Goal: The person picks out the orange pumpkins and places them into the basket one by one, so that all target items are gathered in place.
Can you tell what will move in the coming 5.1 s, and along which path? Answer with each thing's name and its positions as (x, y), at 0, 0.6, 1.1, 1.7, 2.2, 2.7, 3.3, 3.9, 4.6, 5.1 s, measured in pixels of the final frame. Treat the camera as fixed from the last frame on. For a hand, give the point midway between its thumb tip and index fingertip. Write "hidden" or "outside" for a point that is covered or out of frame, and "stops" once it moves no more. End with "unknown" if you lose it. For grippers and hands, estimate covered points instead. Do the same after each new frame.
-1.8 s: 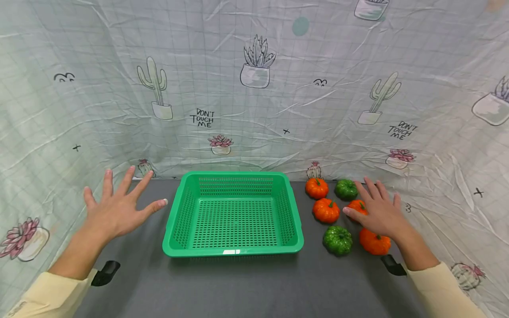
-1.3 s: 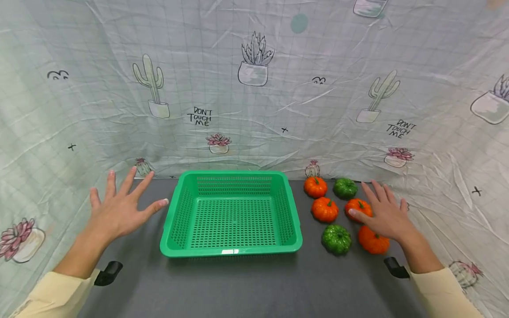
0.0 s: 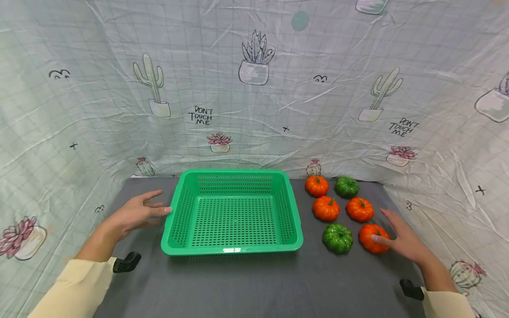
orange toy pumpkin: (374, 238) (374, 238) (374, 237) (375, 236) (377, 233) (372, 228) (363, 221) (349, 212) (335, 208) (324, 203)
left hand: (163, 201) (171, 213) stops
right hand: (376, 224) (373, 234) (371, 237) (372, 236) (373, 232) (369, 226) (361, 218) (344, 212) (331, 205) (320, 200)

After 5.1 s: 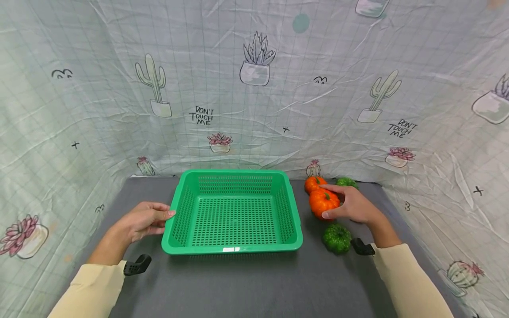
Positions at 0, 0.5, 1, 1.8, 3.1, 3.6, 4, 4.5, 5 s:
orange toy pumpkin: (324, 203) (312, 200) (302, 198) (286, 194) (253, 189) (243, 190) (236, 191) (231, 192) (228, 192)
right hand: (320, 201) (307, 198) (296, 196) (281, 193) (248, 189) (238, 189) (231, 191) (226, 191) (223, 192)

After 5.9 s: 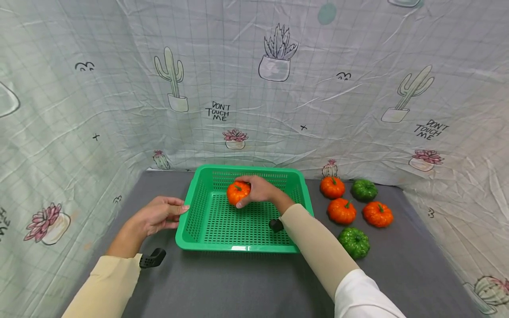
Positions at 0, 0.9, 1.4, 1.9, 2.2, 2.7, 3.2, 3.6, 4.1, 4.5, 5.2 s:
right hand: (233, 193) (233, 198) (234, 199) (245, 185) (263, 176) (288, 169) (314, 171) (334, 175) (358, 184) (374, 195) (378, 210)

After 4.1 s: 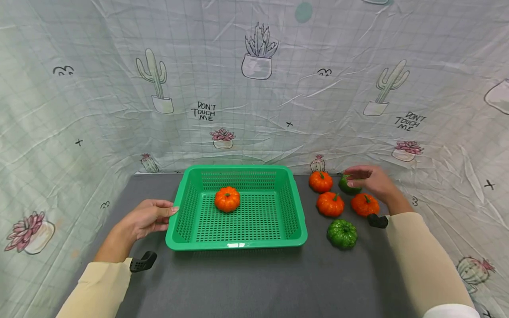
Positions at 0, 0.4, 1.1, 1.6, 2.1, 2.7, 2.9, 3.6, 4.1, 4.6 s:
orange toy pumpkin: (365, 205) (365, 205) (363, 205) (365, 203) (366, 196) (355, 189) (350, 187) (320, 185) (303, 184) (289, 185)
right hand: (344, 178) (360, 187) (364, 202) (366, 202) (366, 195) (356, 187) (350, 186) (321, 184) (303, 183) (289, 184)

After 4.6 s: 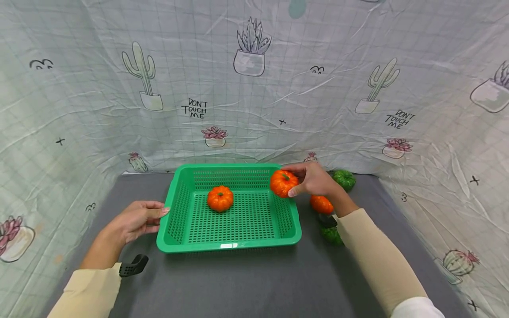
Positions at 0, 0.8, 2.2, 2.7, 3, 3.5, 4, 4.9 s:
orange toy pumpkin: (284, 184) (263, 184) (250, 190) (248, 195) stops
right hand: (283, 182) (260, 183) (248, 189) (245, 193) (245, 195) (245, 196) (247, 192) (291, 167)

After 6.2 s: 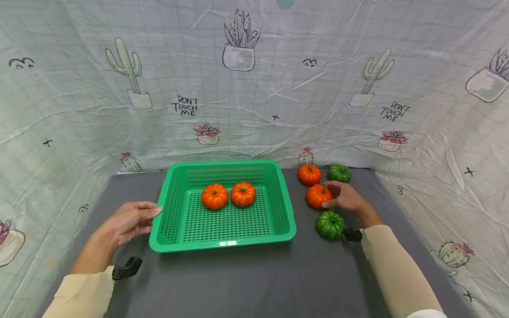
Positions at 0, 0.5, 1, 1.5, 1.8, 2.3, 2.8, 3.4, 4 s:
orange toy pumpkin: (319, 197) (320, 194) (319, 192) (316, 191) (314, 191) (306, 192) (292, 195) (273, 198) (257, 201)
right hand: (321, 195) (321, 192) (321, 189) (319, 189) (317, 188) (310, 189) (295, 192) (275, 196) (258, 198)

